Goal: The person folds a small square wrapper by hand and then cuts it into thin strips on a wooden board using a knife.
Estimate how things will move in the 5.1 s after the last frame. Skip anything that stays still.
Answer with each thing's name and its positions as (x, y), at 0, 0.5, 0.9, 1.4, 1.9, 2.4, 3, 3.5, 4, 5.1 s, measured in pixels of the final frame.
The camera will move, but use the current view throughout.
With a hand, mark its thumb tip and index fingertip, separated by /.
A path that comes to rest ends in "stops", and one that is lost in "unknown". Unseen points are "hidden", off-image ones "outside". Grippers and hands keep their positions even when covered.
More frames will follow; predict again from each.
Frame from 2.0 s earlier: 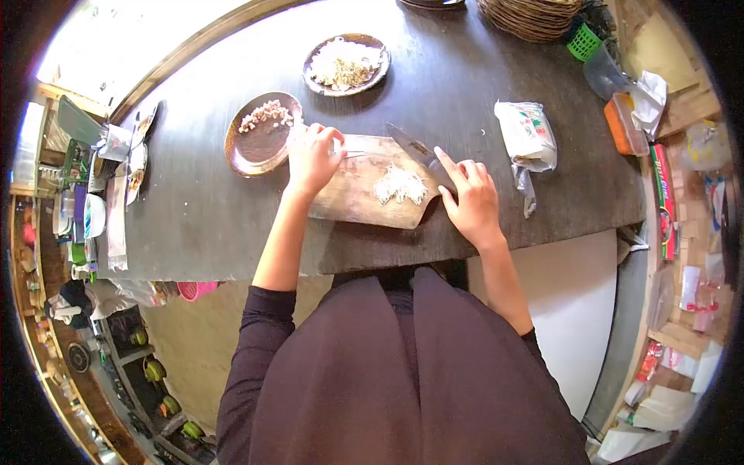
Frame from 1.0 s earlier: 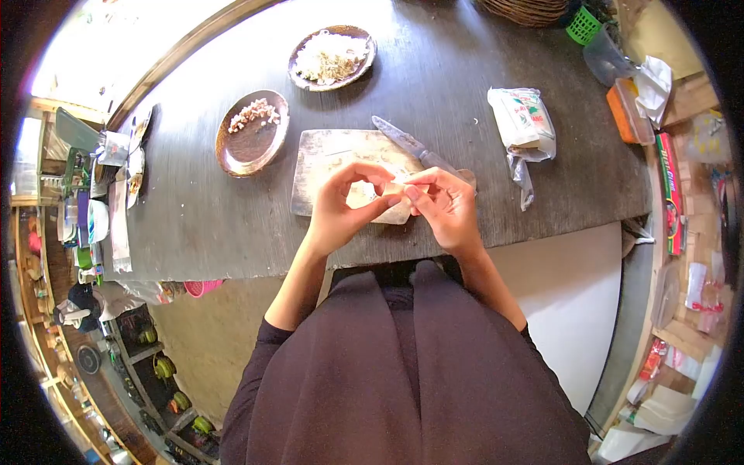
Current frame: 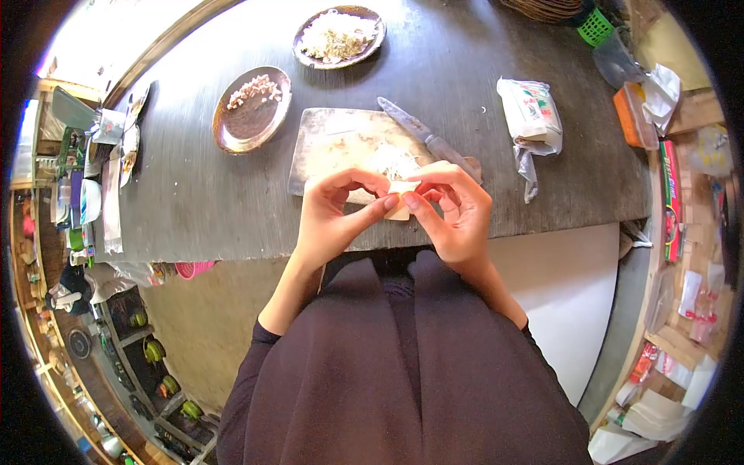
small pale square wrapper: (402, 187) (412, 196) (414, 201) (414, 204) (411, 200) (408, 199) (399, 203) (398, 208) (392, 216) (350, 200)
left hand: (392, 203)/(386, 190) (398, 216)/(393, 195) (399, 220)/(387, 198) (398, 222)/(387, 203) (395, 214)/(385, 200) (386, 208)/(373, 198) (402, 219)/(387, 180) (392, 214)/(393, 178) (390, 221)/(386, 191) (345, 209)/(343, 179)
right hand: (406, 195)/(410, 181) (420, 200)/(421, 195) (421, 210)/(418, 203) (423, 211)/(414, 206) (419, 216)/(404, 209) (396, 215)/(405, 206) (396, 215)/(399, 202) (398, 223)/(402, 211) (396, 224)/(401, 221) (358, 212)/(356, 205)

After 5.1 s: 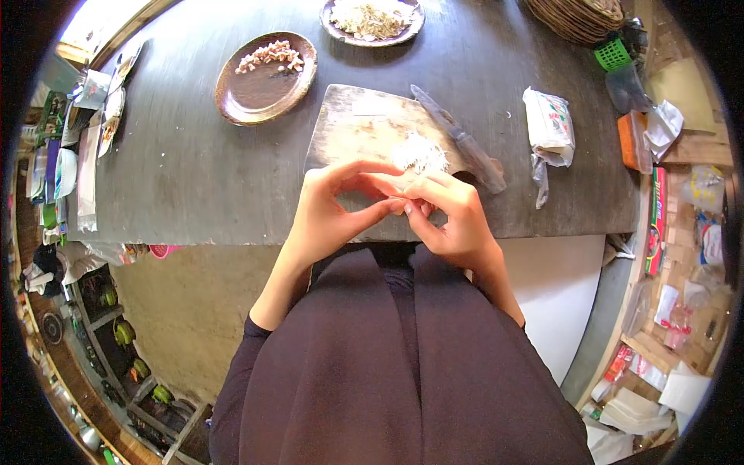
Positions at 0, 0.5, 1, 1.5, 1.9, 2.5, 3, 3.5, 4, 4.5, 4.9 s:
small pale square wrapper: (401, 193) (368, 170) (358, 165) (344, 160) (321, 149) (312, 145) (309, 152) (296, 165) (295, 176) (340, 178) (364, 169)
left hand: (396, 203)/(399, 170) (354, 175)/(349, 143) (341, 170)/(343, 140) (324, 166)/(328, 138) (305, 151)/(306, 132) (295, 148)/(288, 134) (295, 154)/(298, 146) (275, 157)/(284, 153) (292, 190)/(295, 177) (336, 179)/(338, 173) (362, 168)/(358, 164)
right hand: (406, 207)/(405, 199) (369, 185)/(371, 174) (363, 174)/(358, 168) (354, 164)/(349, 159) (323, 166)/(322, 153) (315, 167)/(319, 155) (316, 165)/(315, 158) (306, 177)/(305, 170) (304, 193)/(303, 188) (403, 191)/(412, 174) (469, 167)/(485, 142)

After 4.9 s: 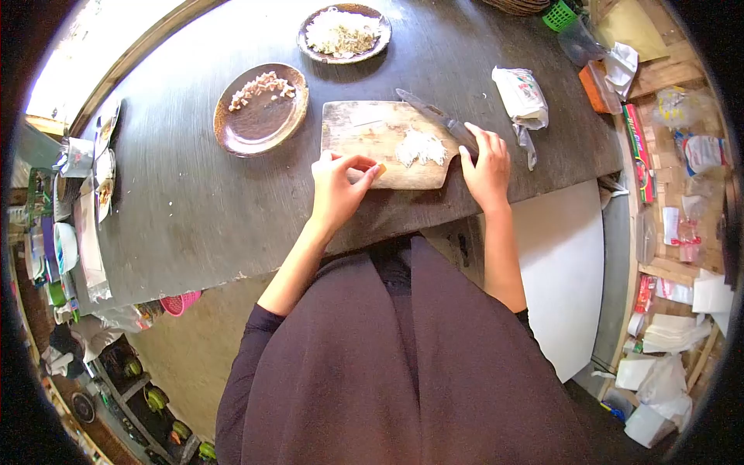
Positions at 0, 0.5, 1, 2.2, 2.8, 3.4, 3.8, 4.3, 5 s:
kitchen knife: (449, 122) (470, 152) (428, 183) (420, 189) (419, 192) stops
left hand: (376, 169)/(371, 167) (385, 173)/(380, 156) (386, 184)/(382, 171) stops
right hand: (464, 148)/(472, 123) (474, 158)/(471, 128) (443, 208)/(440, 175) (442, 222)/(426, 191) (440, 225)/(423, 195) (446, 223)/(424, 197) (445, 229)/(428, 201) (443, 226)/(427, 199) (441, 223)/(426, 199)

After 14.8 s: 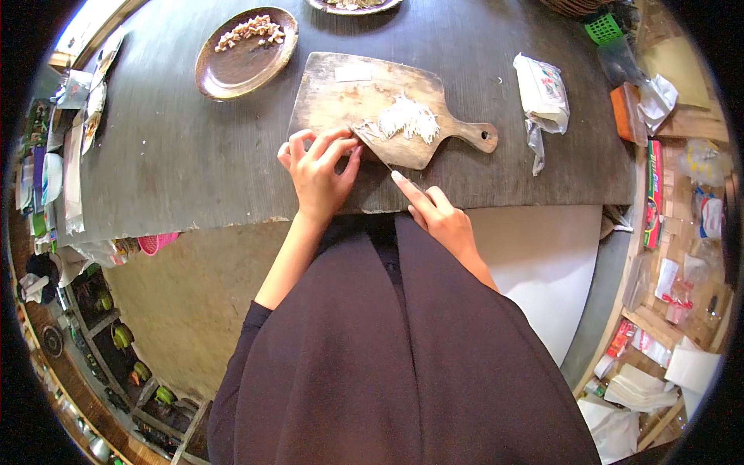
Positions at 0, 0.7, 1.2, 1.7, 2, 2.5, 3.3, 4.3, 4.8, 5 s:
kitchen knife: (392, 171) (401, 178) (393, 171) (410, 177) (401, 177) (400, 178) (400, 178) (401, 178) (389, 170) (399, 180)
right hand: (412, 209)/(398, 175) (416, 217)/(404, 182) (411, 209)/(397, 175) (422, 216)/(412, 181) (417, 213)/(403, 180) (416, 218)/(403, 182) (416, 216)/(401, 180) (421, 214)/(405, 182) (409, 205)/(392, 176) (417, 213)/(401, 183)

